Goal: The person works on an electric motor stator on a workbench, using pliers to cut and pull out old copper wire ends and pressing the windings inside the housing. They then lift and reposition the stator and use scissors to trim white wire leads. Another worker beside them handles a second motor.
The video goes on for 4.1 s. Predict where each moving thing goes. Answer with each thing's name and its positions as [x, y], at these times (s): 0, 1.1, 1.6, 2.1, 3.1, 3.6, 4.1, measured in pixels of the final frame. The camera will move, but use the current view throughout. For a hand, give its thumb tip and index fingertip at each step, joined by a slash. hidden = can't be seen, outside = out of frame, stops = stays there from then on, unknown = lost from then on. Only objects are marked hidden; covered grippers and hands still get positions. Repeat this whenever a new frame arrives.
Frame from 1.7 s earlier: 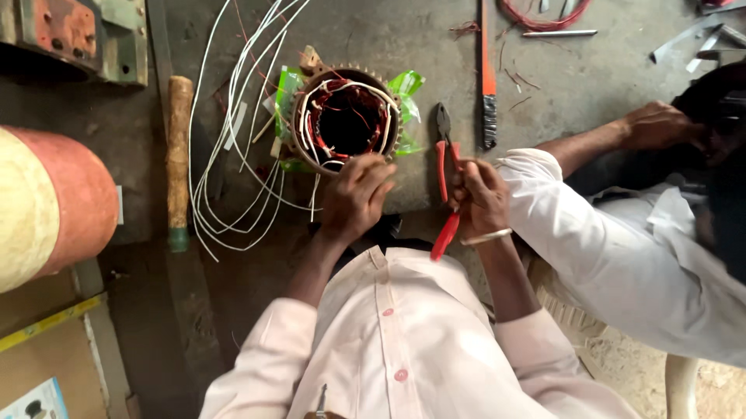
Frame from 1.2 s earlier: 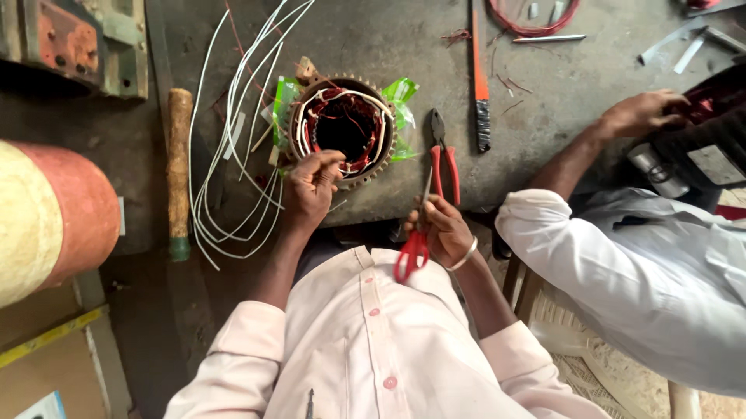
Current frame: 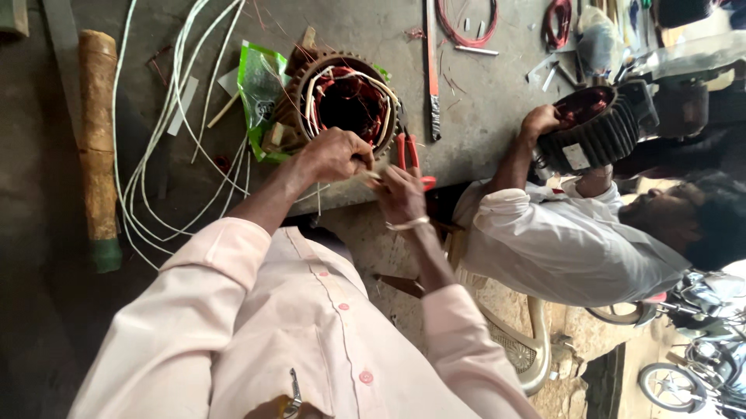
red-handled scissors: [408, 183] [409, 219] [365, 226] [379, 230] [373, 234] [374, 215] [407, 172]
left hand: [365, 164]/[376, 163] [361, 162]/[371, 159] [348, 163]/[350, 159] [358, 165]/[360, 162] [359, 164]/[360, 161] [360, 162]/[364, 159] [371, 166]/[372, 158]
right hand: [364, 179]/[383, 180] [392, 179]/[394, 175] [389, 158]/[378, 186] [388, 183]/[371, 186] [384, 187]/[386, 166] [361, 167]/[363, 167] [365, 170]/[377, 164]

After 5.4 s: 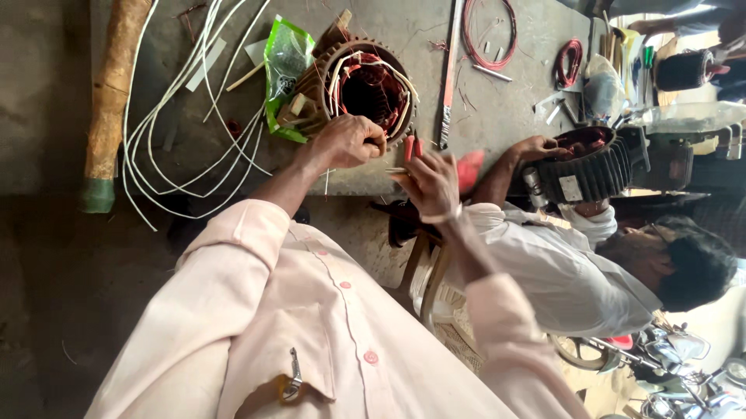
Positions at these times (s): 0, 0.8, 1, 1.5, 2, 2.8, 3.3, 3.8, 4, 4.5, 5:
red-handled scissors: [452, 172] [379, 231] [364, 206] [358, 208] [358, 209] [373, 221] [375, 206] [436, 151] [463, 151] [460, 164] [392, 209]
right hand: [388, 175]/[401, 167] [390, 191]/[392, 171] [381, 163]/[382, 142] [387, 157]/[385, 141] [384, 161]/[382, 142] [387, 171]/[388, 159] [378, 150]/[374, 151] [377, 162]/[392, 151] [396, 183]/[413, 157] [402, 175]/[415, 161] [389, 149]/[389, 155]

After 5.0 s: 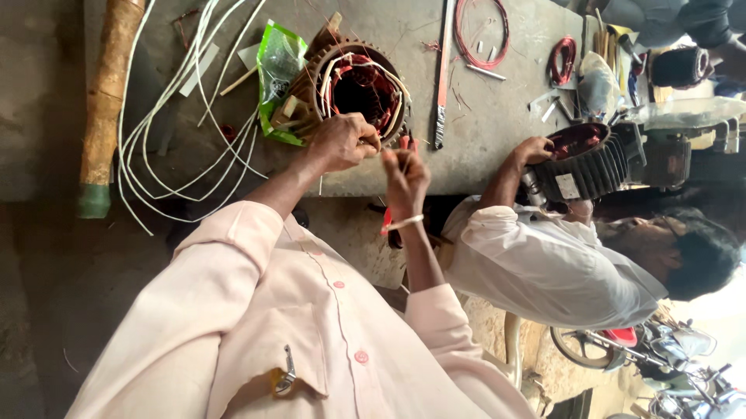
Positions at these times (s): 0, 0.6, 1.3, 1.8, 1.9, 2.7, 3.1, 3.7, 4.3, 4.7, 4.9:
red-handled scissors: [388, 209] [369, 206] [438, 172] [440, 112] [453, 111] [453, 110] [450, 105] [366, 207] [359, 218] [373, 239] [353, 214]
right hand: [384, 149]/[384, 155] [374, 146]/[363, 154] [390, 154]/[400, 151] [389, 166]/[401, 153] [393, 169]/[407, 154] [388, 171]/[402, 147] [393, 172]/[405, 151] [384, 138]/[372, 164] [376, 164]/[381, 146] [394, 183]/[395, 169] [380, 157]/[374, 148]

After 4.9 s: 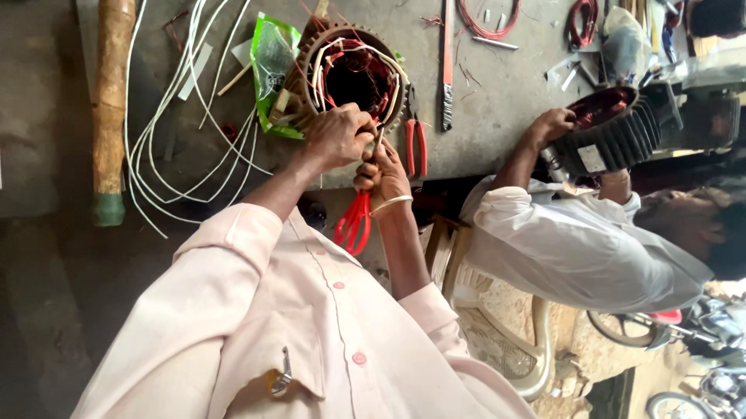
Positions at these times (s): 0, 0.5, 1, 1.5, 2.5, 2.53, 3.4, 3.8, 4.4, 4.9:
red-handled scissors: [361, 203] [369, 197] [437, 151] [470, 110] [418, 205] [413, 199] [392, 224] [380, 215] [362, 204] [382, 214]
right hand: [384, 142]/[378, 133] [370, 133]/[368, 133] [379, 146]/[391, 140] [400, 159]/[414, 146] [399, 137]/[402, 145] [404, 137]/[406, 144] [393, 173]/[395, 150] [397, 154]/[395, 140] [388, 148]/[383, 131] [404, 156]/[402, 143]

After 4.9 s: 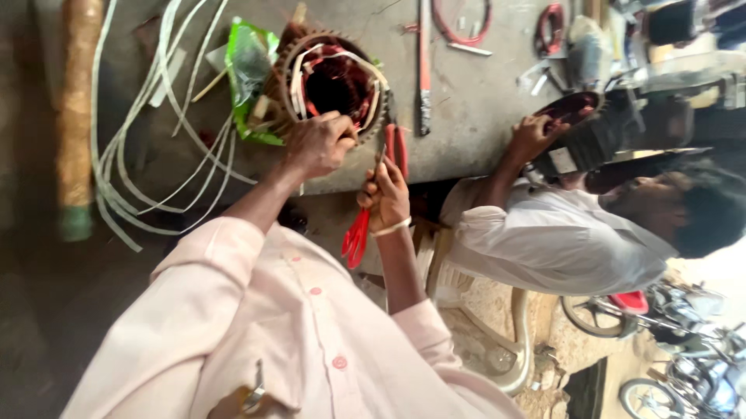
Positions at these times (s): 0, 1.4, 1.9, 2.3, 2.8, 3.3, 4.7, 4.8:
red-handled scissors: [362, 219] [418, 110] [412, 109] [419, 142] [398, 118] [394, 112] stops
thin copper lead wires: [358, 143] [355, 140] [349, 143] [341, 137] [343, 132] [364, 133] [371, 129] [370, 130]
left hand: [352, 138]/[349, 137] [355, 140]/[358, 131] [348, 141]/[350, 132] [338, 131]/[337, 130] [341, 122]/[340, 122] [357, 133]/[356, 130] [363, 131]/[365, 125] [363, 131]/[365, 125]
right hand: [383, 161]/[381, 149] [354, 152]/[360, 127] [345, 154]/[355, 131] [369, 178]/[387, 161] [384, 144]/[383, 135] [372, 125]/[372, 121] [368, 138]/[374, 114] [370, 138]/[376, 117]

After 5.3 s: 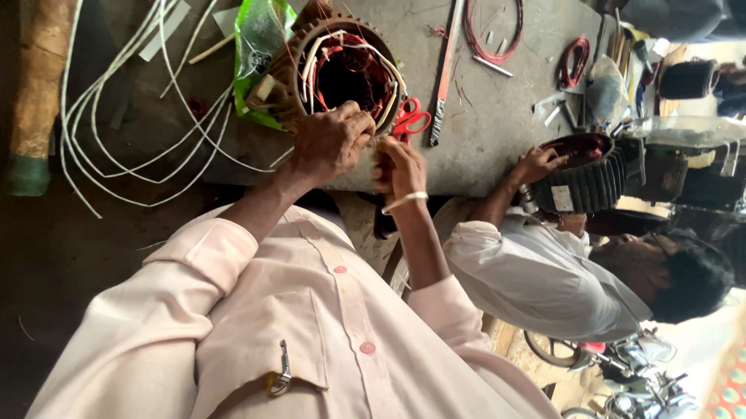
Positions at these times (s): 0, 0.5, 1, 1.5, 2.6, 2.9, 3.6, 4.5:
thin copper lead wires: [375, 142] [372, 137] [374, 135] [375, 141] [377, 143] [376, 145] [374, 144] [351, 155]
left hand: [371, 137]/[367, 134] [363, 133]/[368, 129] [370, 135]/[369, 131] [370, 138]/[370, 133] [371, 138]/[369, 135] [370, 139]/[368, 133] [368, 141]/[368, 133] [349, 150]/[358, 137]
right hand: [382, 141]/[387, 134] [377, 134]/[373, 139] [371, 141]/[380, 132] [376, 151]/[385, 142] [379, 150]/[399, 132] [380, 144]/[383, 146] [388, 145]/[385, 142] [356, 155]/[347, 158]

